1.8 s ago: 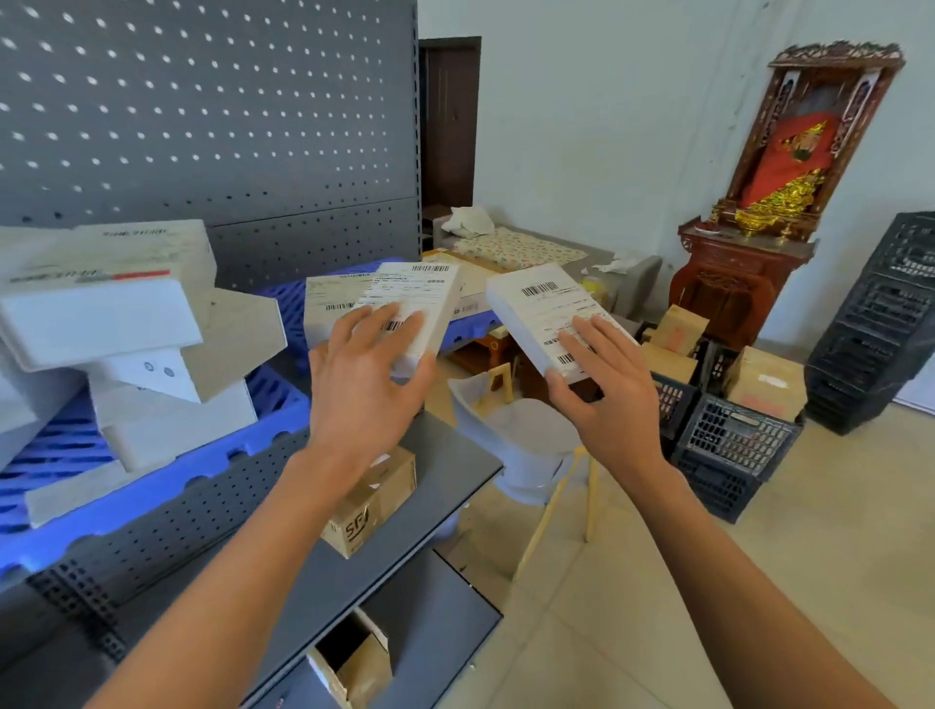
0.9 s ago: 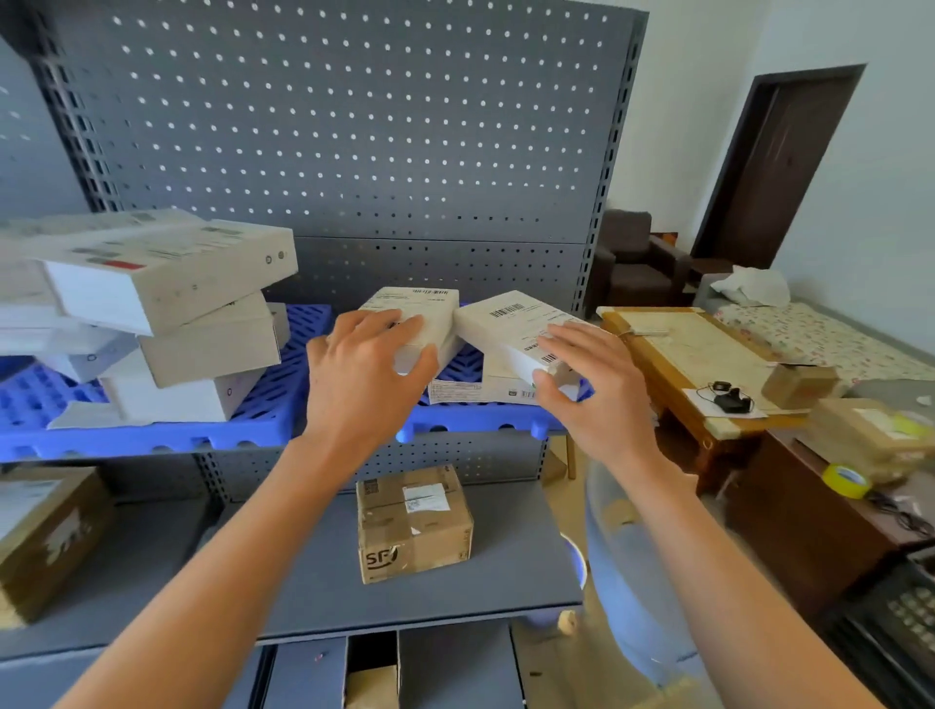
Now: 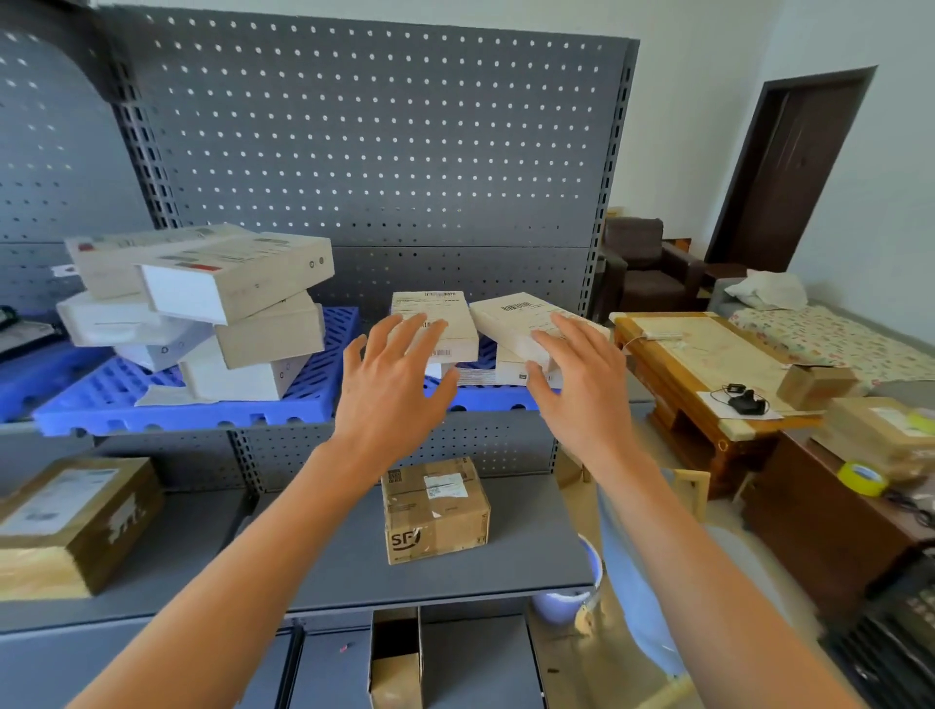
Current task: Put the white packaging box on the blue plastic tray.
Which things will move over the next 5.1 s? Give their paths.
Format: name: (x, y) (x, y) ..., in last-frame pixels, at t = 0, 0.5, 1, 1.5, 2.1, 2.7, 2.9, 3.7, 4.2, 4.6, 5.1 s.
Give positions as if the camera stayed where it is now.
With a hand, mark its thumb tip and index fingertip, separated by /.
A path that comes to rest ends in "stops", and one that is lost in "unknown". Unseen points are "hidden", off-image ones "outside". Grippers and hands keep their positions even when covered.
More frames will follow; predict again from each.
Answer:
left hand: (451, 372)/(435, 325) (197, 496)/(193, 438) outside outside unknown
right hand: (531, 367)/(537, 337) (299, 465)/(310, 428) outside outside unknown

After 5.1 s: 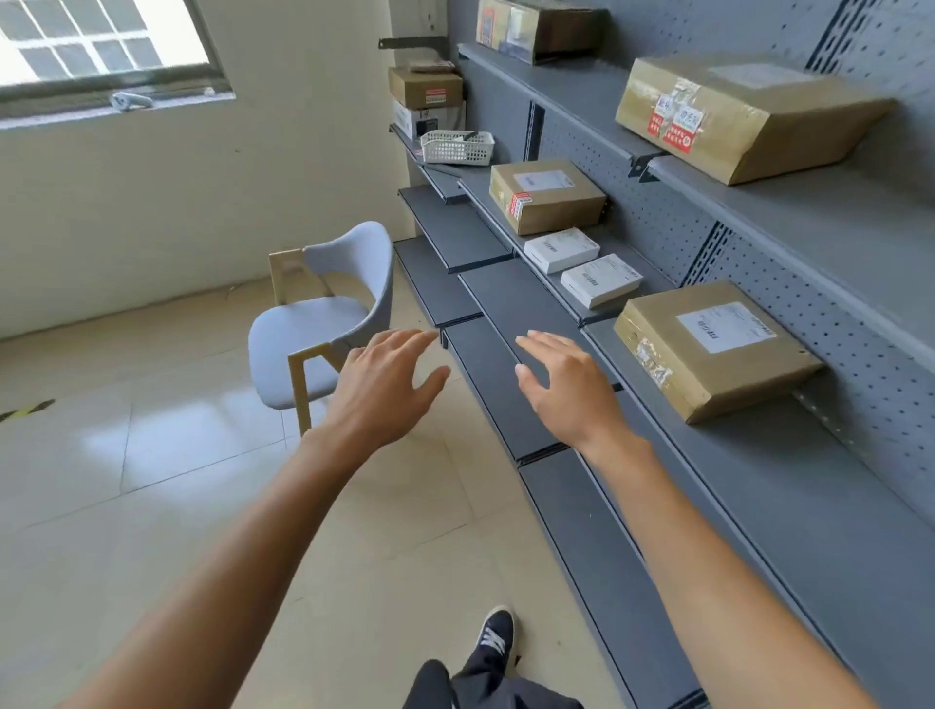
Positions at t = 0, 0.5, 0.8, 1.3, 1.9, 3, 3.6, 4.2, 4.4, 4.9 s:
small white box with barcode label: (561, 250) (561, 250) (561, 250) (561, 250) (561, 250) (558, 249) (553, 230) (557, 251) (544, 279) (481, 436)
small white box with barcode label: (600, 279) (600, 279) (600, 279) (600, 279) (600, 279) (592, 288) (577, 274) (569, 319) (533, 379) (361, 619)
left hand: (448, 365)/(435, 328) (474, 274)/(466, 251) (472, 237)/(470, 220) (489, 230)/(497, 217) (531, 243)/(541, 229) (541, 267)/(554, 255) (524, 242)/(544, 234) (513, 263)/(538, 261) (492, 287)/(524, 291) (422, 428)/(457, 438)
right hand: (522, 365)/(521, 338) (532, 283)/(533, 266) (521, 252)/(526, 238) (533, 253)/(541, 246) (567, 279)/(586, 271) (549, 281)/(572, 281) (535, 267)/(559, 267) (515, 301)/(545, 302) (481, 343)/(515, 358) (344, 515)/(355, 566)

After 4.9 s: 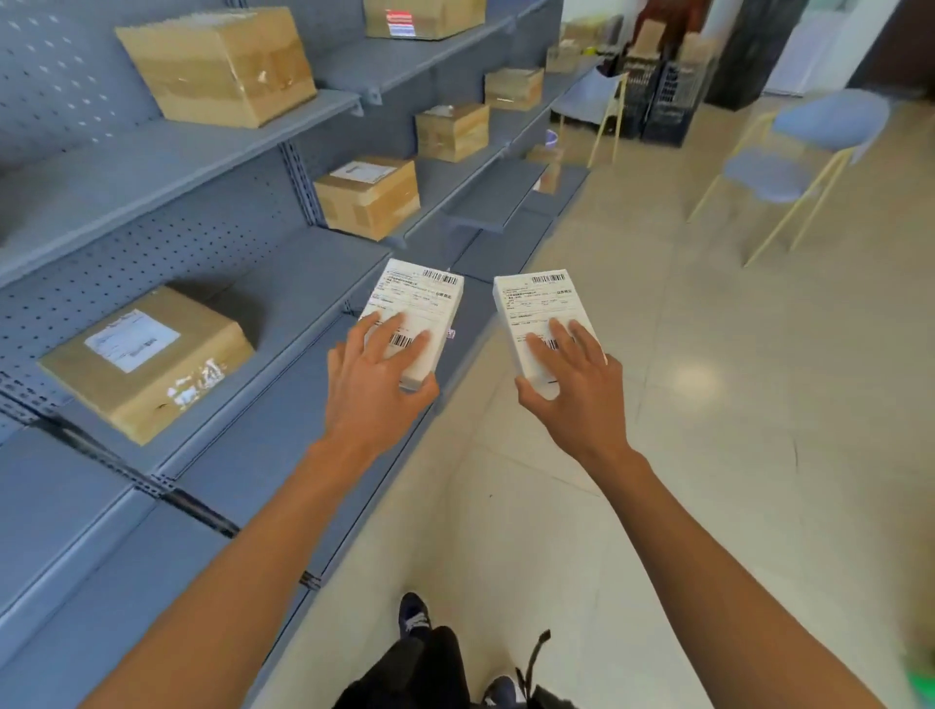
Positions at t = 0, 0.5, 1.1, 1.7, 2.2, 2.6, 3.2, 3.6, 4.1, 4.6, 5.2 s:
small white box with barcode label: (412, 319) (493, 240) (569, 171) (646, 110) (632, 71) (646, 51) (705, 39) (695, 31) outside outside outside
small white box with barcode label: (546, 325) (609, 250) (680, 186) (742, 122) (711, 73) (715, 57) (776, 43) (758, 35) (737, 1) outside outside
left hand: (428, 380)/(420, 345) (503, 285)/(498, 264) (570, 208)/(570, 190) (649, 142)/(646, 128) (638, 96)/(633, 86) (649, 73)/(647, 65) (709, 55)/(706, 47) (702, 45)/(697, 40) (689, 10)/(684, 7) (682, 2)/outside outside
right hand: (521, 379)/(534, 340) (579, 291)/(595, 262) (647, 212)/(664, 194) (715, 146)/(731, 127) (690, 94)/(703, 79) (695, 70)/(707, 60) (758, 54)/(769, 44) (743, 46)/(753, 35) (725, 11)/(733, 2) (710, 5)/outside outside

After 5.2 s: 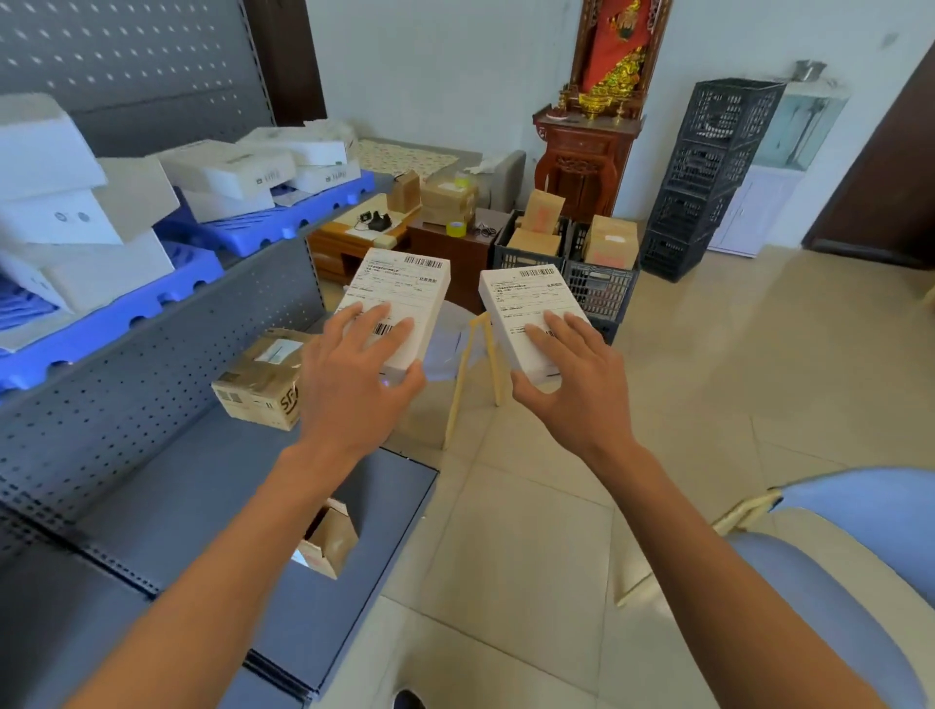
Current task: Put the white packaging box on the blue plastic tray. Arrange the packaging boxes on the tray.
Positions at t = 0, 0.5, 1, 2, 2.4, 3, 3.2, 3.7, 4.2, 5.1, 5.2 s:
small white box with barcode label: (392, 307) (322, 180) (224, 110) (211, 134) (212, 137) (212, 137) (212, 137) (212, 137) hidden hidden hidden
small white box with barcode label: (536, 319) (429, 191) (329, 110) (289, 123) (293, 124) (293, 124) (293, 124) (293, 124) hidden hidden hidden
left hand: (414, 365)/(400, 329) (348, 216)/(332, 190) (269, 132)/(250, 109) (265, 135)/(236, 120) (279, 134)/(255, 116) (229, 249)/(199, 226) (161, 322)/(111, 297) outside outside outside outside
right hand: (518, 370)/(532, 333) (413, 228)/(424, 193) (325, 143)/(329, 107) (302, 134)/(295, 109) (330, 140)/(317, 104) (272, 229)/(250, 205) (212, 294)/(181, 266) outside outside outside outside

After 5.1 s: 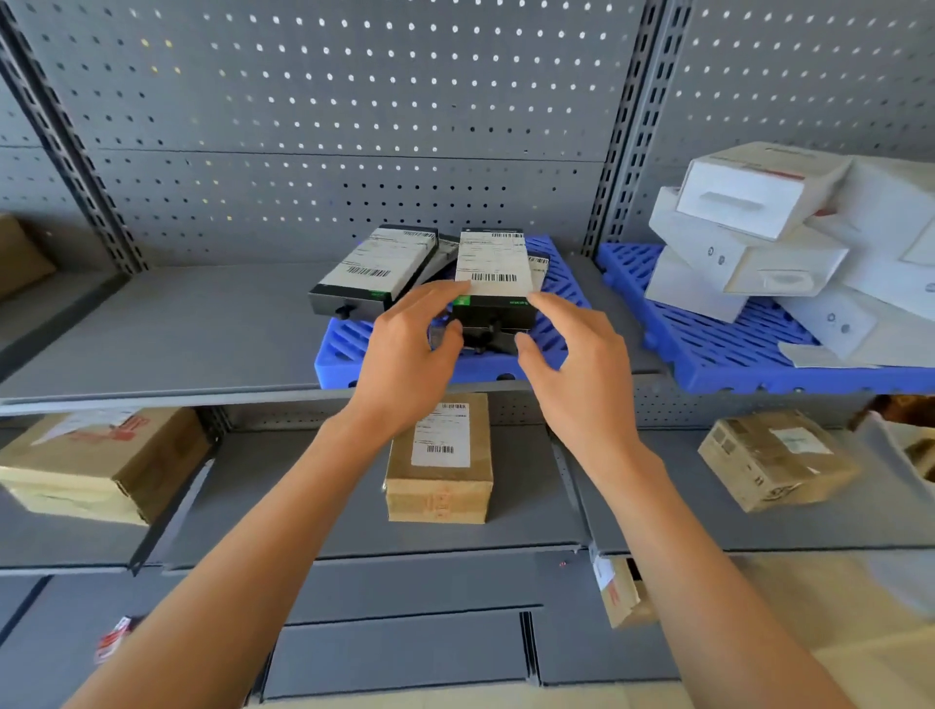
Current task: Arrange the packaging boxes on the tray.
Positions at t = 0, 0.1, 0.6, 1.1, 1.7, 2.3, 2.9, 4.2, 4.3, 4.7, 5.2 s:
stack of black boxes with white labels: (494, 281) (495, 281) (501, 283) (506, 283) (526, 267) stops
stack of black boxes with white labels: (377, 270) (377, 270) (377, 270) (377, 270) (377, 270) (377, 270) (377, 270) (379, 266) (380, 266) (391, 261) (395, 259)
left hand: (448, 323)/(464, 282) (444, 322)/(465, 283) (436, 318)/(466, 278) (451, 327)/(473, 278) (483, 307)/(504, 261) (510, 310)/(520, 273) (520, 299)/(528, 261) (313, 307)/(325, 264) (312, 302)/(327, 261) (318, 282)/(331, 252) (327, 278)/(335, 251)
right hand: (524, 335)/(533, 293) (519, 336)/(531, 293) (520, 339)/(530, 304) (529, 335)/(541, 296) (562, 307)/(568, 266) (574, 302)/(578, 267) (569, 294)/(581, 255) (361, 305)/(363, 279) (359, 304)/(361, 280) (368, 297)/(371, 265) (380, 294)/(378, 257)

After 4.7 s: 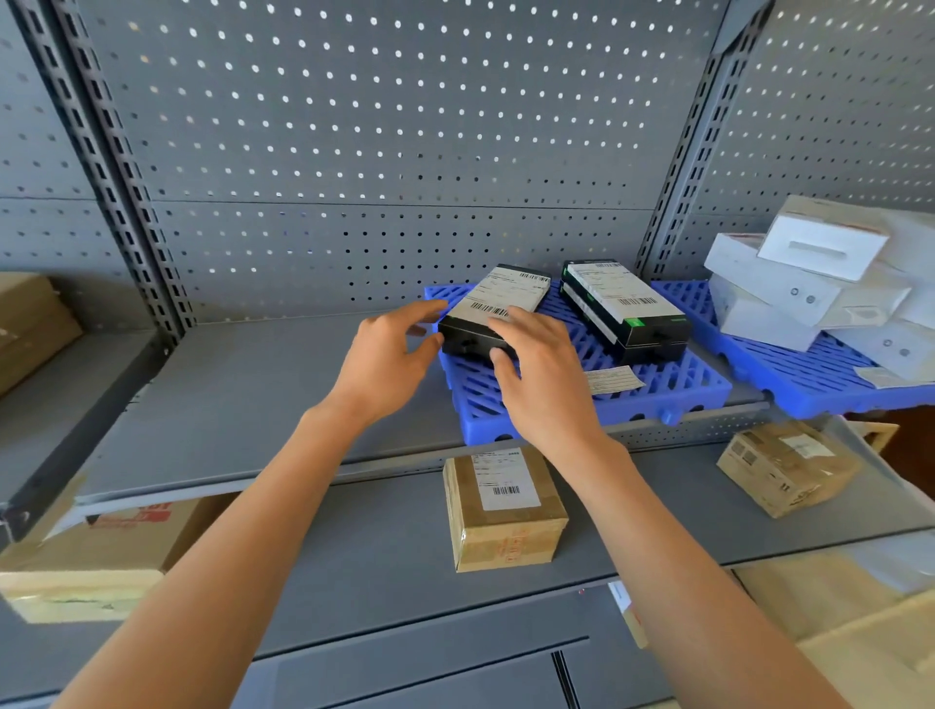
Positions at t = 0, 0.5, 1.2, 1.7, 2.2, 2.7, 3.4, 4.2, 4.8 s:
stack of black boxes with white labels: (495, 310) (497, 307) (490, 310) (503, 311) (525, 322) stops
left hand: (434, 335)/(442, 304) (440, 331)/(443, 303) (442, 343)/(445, 312) (462, 346)/(460, 317) (505, 366)/(490, 337) (504, 374)/(494, 341) (574, 342)/(550, 306) (822, 320)/(802, 237) (863, 311)/(807, 220)
right hand: (500, 349)/(495, 317) (506, 345)/(496, 308) (518, 351)/(503, 302) (546, 338)/(527, 294) (584, 355)/(556, 317) (582, 355)/(557, 317) (614, 344)/(602, 301) (869, 336)/(908, 274) (851, 320)/(894, 264)

